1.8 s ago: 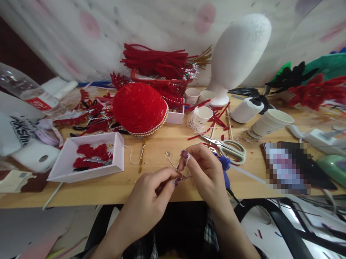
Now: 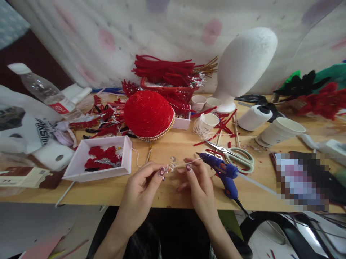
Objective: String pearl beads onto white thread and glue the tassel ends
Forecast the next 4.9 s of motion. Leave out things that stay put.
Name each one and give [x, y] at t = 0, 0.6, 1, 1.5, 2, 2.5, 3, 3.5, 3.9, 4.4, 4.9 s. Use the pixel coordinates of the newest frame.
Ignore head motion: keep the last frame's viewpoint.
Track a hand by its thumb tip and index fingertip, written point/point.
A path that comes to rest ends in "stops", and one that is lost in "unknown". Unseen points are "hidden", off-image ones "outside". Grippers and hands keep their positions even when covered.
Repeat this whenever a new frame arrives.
white thread strung with pearl beads: [170, 168] [161, 167] [154, 159] [176, 177] [182, 177] [179, 177] [178, 176] [175, 181] [178, 178] [180, 184] [183, 181]
left hand: [164, 169]/[170, 168] [161, 173]/[159, 163] [152, 164]/[155, 155] [177, 178]/[181, 168] [183, 183]/[186, 169] [177, 167]/[174, 169] [179, 165]/[172, 168] [169, 166]/[165, 168] [169, 177]/[174, 178] [170, 171]/[168, 176] [179, 187]/[185, 187]
right hand: [187, 165]/[186, 162] [185, 194]/[180, 185] [196, 197]/[187, 191] [180, 180]/[177, 180] [186, 168]/[183, 178] [184, 169]/[181, 182] [181, 177]/[181, 177] [171, 188]/[177, 179] [175, 181]/[179, 175] [177, 187]/[181, 180] [178, 182]/[181, 175]

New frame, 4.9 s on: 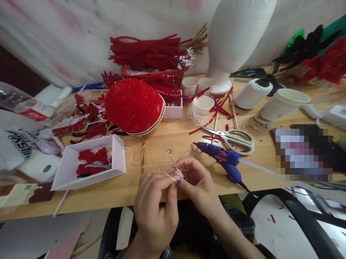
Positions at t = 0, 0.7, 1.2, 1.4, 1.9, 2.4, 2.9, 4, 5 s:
white thread strung with pearl beads: [178, 176] [178, 175] [181, 177] [181, 177] [176, 174] [170, 176] [163, 176] [165, 177] [172, 177]
left hand: [175, 181]/[180, 182] [169, 169]/[169, 175] [160, 165]/[160, 171] [170, 172]/[171, 177] [172, 158]/[172, 162] [162, 157]/[163, 162] [157, 156]/[159, 162] [153, 161]/[155, 168] [168, 181]/[173, 190]
right hand: [171, 178]/[176, 169] [175, 180]/[177, 171] [177, 184]/[180, 173] [176, 179]/[177, 169] [173, 186]/[176, 171] [168, 186]/[172, 168] [177, 179]/[178, 169] [167, 184]/[166, 190] [175, 179]/[179, 186]

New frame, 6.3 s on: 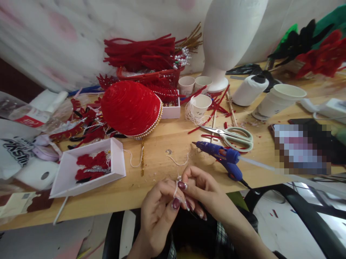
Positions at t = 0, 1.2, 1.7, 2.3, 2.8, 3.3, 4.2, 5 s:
white thread strung with pearl beads: [178, 181] [186, 182] [199, 187] [195, 182] [195, 186] [184, 195] [181, 192] [180, 202]
left hand: [177, 199]/[185, 207] [200, 214]/[213, 218] [190, 216]/[199, 219] [189, 206]/[197, 214] [200, 222]/[210, 224] [189, 223]/[204, 225] [189, 199]/[182, 166] [174, 202]/[179, 204]
right hand: [176, 187]/[183, 186] [187, 179]/[185, 195] [205, 189]/[206, 200] [196, 179]/[197, 200] [201, 184]/[197, 192] [178, 196]/[172, 206] [185, 194]/[176, 206] [185, 206]/[180, 218]

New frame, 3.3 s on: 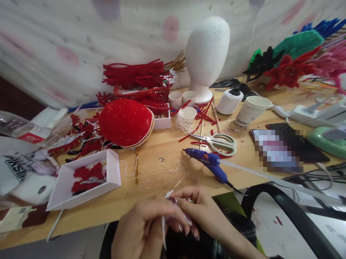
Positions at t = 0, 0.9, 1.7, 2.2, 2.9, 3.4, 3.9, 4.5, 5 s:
white thread strung with pearl beads: [169, 196] [169, 194] [167, 203] [168, 201] [171, 197] [171, 196] [173, 196] [168, 187] [167, 187]
left hand: [167, 213]/[177, 212] [177, 201]/[169, 171] [162, 204]/[165, 204] [165, 210]/[167, 213] [171, 204]/[168, 208] [166, 201]/[171, 197] [173, 205]/[167, 183] [160, 186]/[162, 184] [158, 192]/[162, 195]
right hand: [166, 198]/[163, 210] [171, 195]/[165, 209] [171, 206]/[168, 218] [174, 206]/[172, 219] [185, 203]/[173, 210] [183, 201]/[177, 210] [179, 195]/[169, 201] [172, 185]/[171, 199] [172, 186]/[170, 198]

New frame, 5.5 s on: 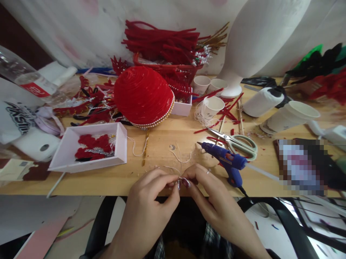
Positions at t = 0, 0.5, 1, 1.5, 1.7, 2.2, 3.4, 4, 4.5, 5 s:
white thread strung with pearl beads: [181, 179] [180, 182] [182, 182] [185, 181] [184, 182] [186, 178] [190, 176] [182, 174] stops
left hand: [172, 181]/[182, 182] [171, 186]/[180, 185] [173, 187]/[179, 196] [179, 184]/[186, 190] [179, 184]/[183, 189] [180, 184]/[185, 187] [182, 179]/[166, 162] [177, 180]/[182, 178] [175, 180]/[182, 180] [172, 180]/[180, 183]
right hand: [186, 182]/[182, 188] [186, 184]/[185, 193] [187, 185]/[186, 192] [188, 182]/[186, 185] [190, 183]/[188, 187] [191, 178]/[190, 187] [195, 176]/[192, 184] [187, 174]/[183, 182] stops

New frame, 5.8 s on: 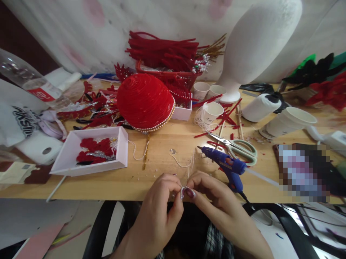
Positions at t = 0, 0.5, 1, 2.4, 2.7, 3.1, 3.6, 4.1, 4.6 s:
white thread strung with pearl beads: [184, 188] [186, 186] [186, 184] [188, 181] stops
left hand: [175, 191]/[183, 195] [175, 190]/[185, 191] [177, 192]/[187, 193] [177, 187]/[187, 185] [179, 185]/[188, 183] [178, 183]/[190, 180] [176, 181]/[188, 181] [181, 187]/[189, 183] [181, 181]/[188, 185]
right hand: [186, 188]/[186, 195] [191, 187]/[189, 194] [193, 186]/[190, 190] [190, 183]/[187, 185] [192, 181]/[189, 183] [194, 182]/[190, 184] [194, 181]/[190, 182] [193, 180]/[189, 179] [192, 182]/[190, 184]

